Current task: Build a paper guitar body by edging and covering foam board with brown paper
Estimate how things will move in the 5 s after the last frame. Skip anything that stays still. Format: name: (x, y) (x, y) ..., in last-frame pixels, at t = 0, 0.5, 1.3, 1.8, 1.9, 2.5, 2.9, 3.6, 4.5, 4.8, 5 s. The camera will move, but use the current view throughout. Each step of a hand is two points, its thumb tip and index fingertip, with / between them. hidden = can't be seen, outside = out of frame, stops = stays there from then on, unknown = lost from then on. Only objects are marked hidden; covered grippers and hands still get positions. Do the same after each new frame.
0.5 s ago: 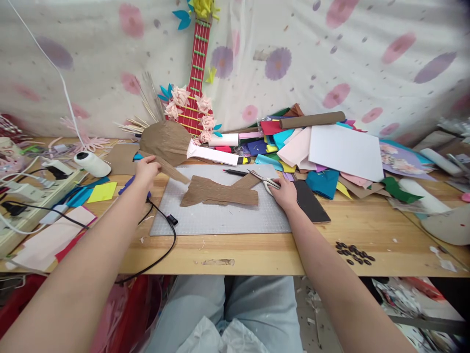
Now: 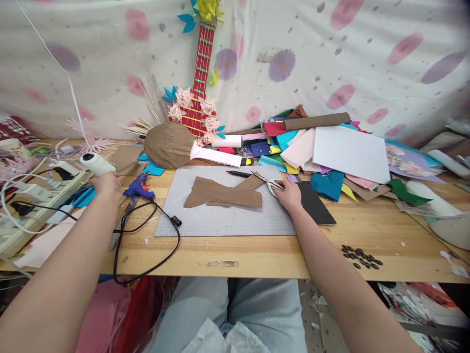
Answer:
white-handled scissors: (269, 183) (269, 183) (285, 188) stops
flared brown paper neck piece: (222, 194) (222, 194) (227, 197) (231, 190) (232, 190) (233, 184) (233, 179) (226, 176) (227, 173) (209, 154) (212, 173)
narrow brown paper offcut: (126, 170) (114, 181) stops
wide brown paper offcut: (251, 182) (251, 182) (251, 182) (251, 182) (251, 182) (251, 182) (202, 178) hidden (114, 180) stops
brown paper-covered guitar body with white neck: (170, 145) (170, 145) (170, 145) (183, 136) (190, 127) (217, 116) (220, 124) (212, 130) (215, 130) (191, 173) (184, 189)
left hand: (123, 175)/(106, 168) (162, 164)/(154, 159) (204, 198)/(213, 189) (229, 207)/(228, 201) (228, 206)/(228, 198) (213, 181)/(211, 183) (218, 187)/(220, 190) unknown
right hand: (273, 188)/(275, 185) (276, 184)/(276, 178) (227, 168)/(229, 156) (241, 164)/(245, 152) (247, 167)/(252, 156) (260, 177)/(269, 168) (260, 179)/(268, 169) (259, 181)/(265, 171) (258, 181)/(263, 172) (249, 189)/(251, 179) (251, 198)/(251, 189)

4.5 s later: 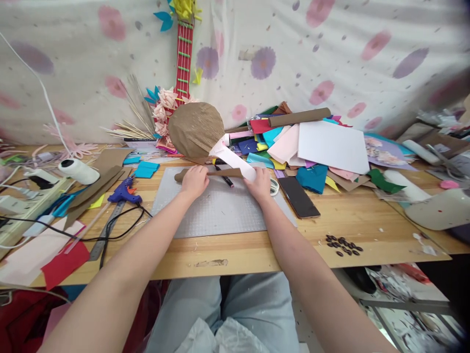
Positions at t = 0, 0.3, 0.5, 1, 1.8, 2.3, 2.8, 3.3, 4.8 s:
flared brown paper neck piece: (215, 173) (194, 155) (198, 174) (230, 187) (212, 186) (215, 188) (215, 190) (224, 196) (225, 198)
brown paper-covered guitar body with white neck: (196, 130) (173, 175) (165, 192) (168, 182) stops
left hand: (205, 176)/(208, 176) (175, 152)/(181, 150) (182, 159)/(189, 161) (218, 182)/(225, 180) (188, 171)/(196, 164) (206, 188)/(211, 182) (206, 185)/(212, 184) (214, 199)/(221, 191) (217, 194)/(214, 184)
right hand: (245, 179)/(251, 169) (237, 187)/(239, 177) (239, 196)/(239, 187) (259, 184)/(246, 175) (238, 184)/(232, 177) (227, 193)/(222, 186) (224, 201)/(223, 188) (232, 195)/(229, 189) (243, 210)/(236, 194)

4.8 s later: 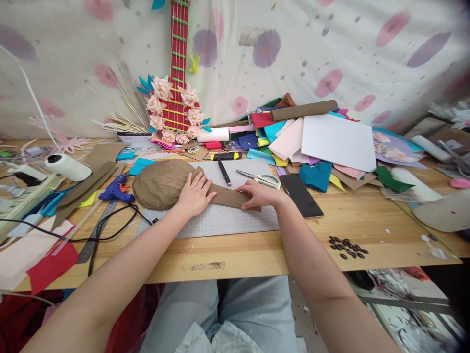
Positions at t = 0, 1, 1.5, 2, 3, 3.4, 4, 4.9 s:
flared brown paper neck piece: (223, 196) (229, 192) (229, 193) (232, 195) (211, 189) (211, 189) (209, 188) (203, 186)
left hand: (215, 193)/(211, 181) (224, 198)/(228, 184) (222, 194)/(227, 185) (222, 195)/(231, 186) (204, 178)/(200, 177) (203, 179)/(199, 176) (201, 189)/(199, 176) (121, 182)/(91, 172)
right hand: (242, 210)/(234, 192) (243, 197)/(236, 185) (244, 203)/(238, 188) (244, 204)/(238, 187) (226, 200)/(226, 186) (226, 200)/(226, 185) (223, 201)/(226, 186) (223, 183)/(232, 174)

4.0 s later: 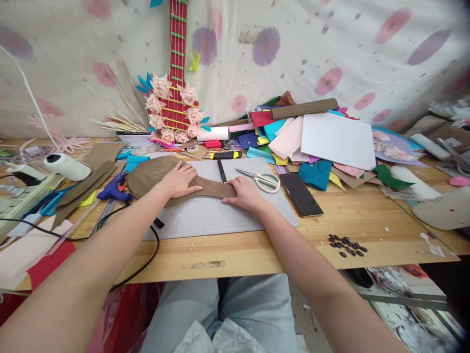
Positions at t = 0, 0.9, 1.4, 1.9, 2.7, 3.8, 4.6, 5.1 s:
flared brown paper neck piece: (209, 187) (203, 185) (204, 184) (218, 196) stops
blue hot glue gun: (114, 190) (118, 186) hidden hidden (237, 142) (259, 154) (248, 157) (269, 147)
black marker pen: (222, 171) (222, 171) (222, 171) (222, 171) (222, 171) (232, 171) (228, 169) (231, 164)
small black marker cap: (159, 223) (159, 223) (159, 223) (159, 223) (157, 222) hidden hidden (205, 168)
left hand: (201, 188)/(198, 175) (120, 181)/(90, 172) unknown
right hand: (223, 199)/(226, 185) (223, 182)/(232, 173) (221, 186)/(228, 177) (190, 164)/(181, 179) (229, 155)/(232, 152) (240, 164)/(251, 159) (231, 165)/(239, 164) (254, 155)/(259, 155)

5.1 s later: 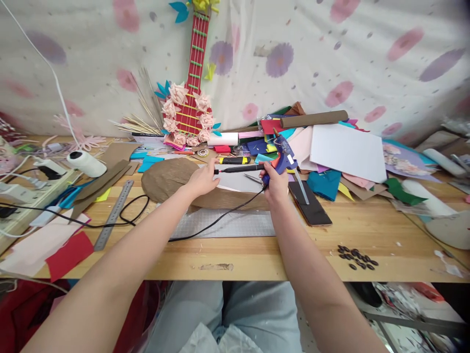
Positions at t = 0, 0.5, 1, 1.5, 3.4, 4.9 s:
blue hot glue gun: (282, 155) (267, 161) (271, 161) (278, 161) hidden (216, 191)
black marker pen: (242, 169) (234, 171) (240, 168) (237, 163) (227, 167) (227, 167)
left hand: (217, 179)/(217, 162) (214, 179)/(218, 160) (231, 171)/(229, 162) (227, 167)/(225, 162) (170, 181)/(155, 169) (169, 181)/(153, 170)
right hand: (266, 161)/(271, 162) (251, 166)/(257, 166) (255, 164)/(260, 167) (266, 167)/(271, 165) unknown

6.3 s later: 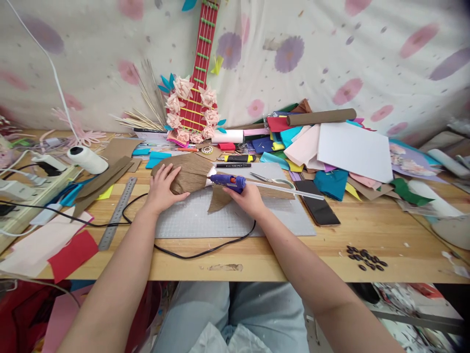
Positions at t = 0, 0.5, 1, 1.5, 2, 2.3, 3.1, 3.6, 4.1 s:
blue hot glue gun: (229, 181) (226, 183) (226, 179) (229, 173) (229, 168) (228, 169) (227, 169) (231, 164) (227, 168)
left hand: (188, 193)/(181, 168) (187, 194)/(182, 169) (187, 195)/(182, 170) (195, 176)/(198, 174) (201, 174)/(200, 177) (200, 175)/(202, 176) stops
right hand: (224, 188)/(228, 184) (222, 190)/(225, 186) (221, 186)/(227, 186) (223, 181)/(228, 183) (224, 176)/(232, 181) stops

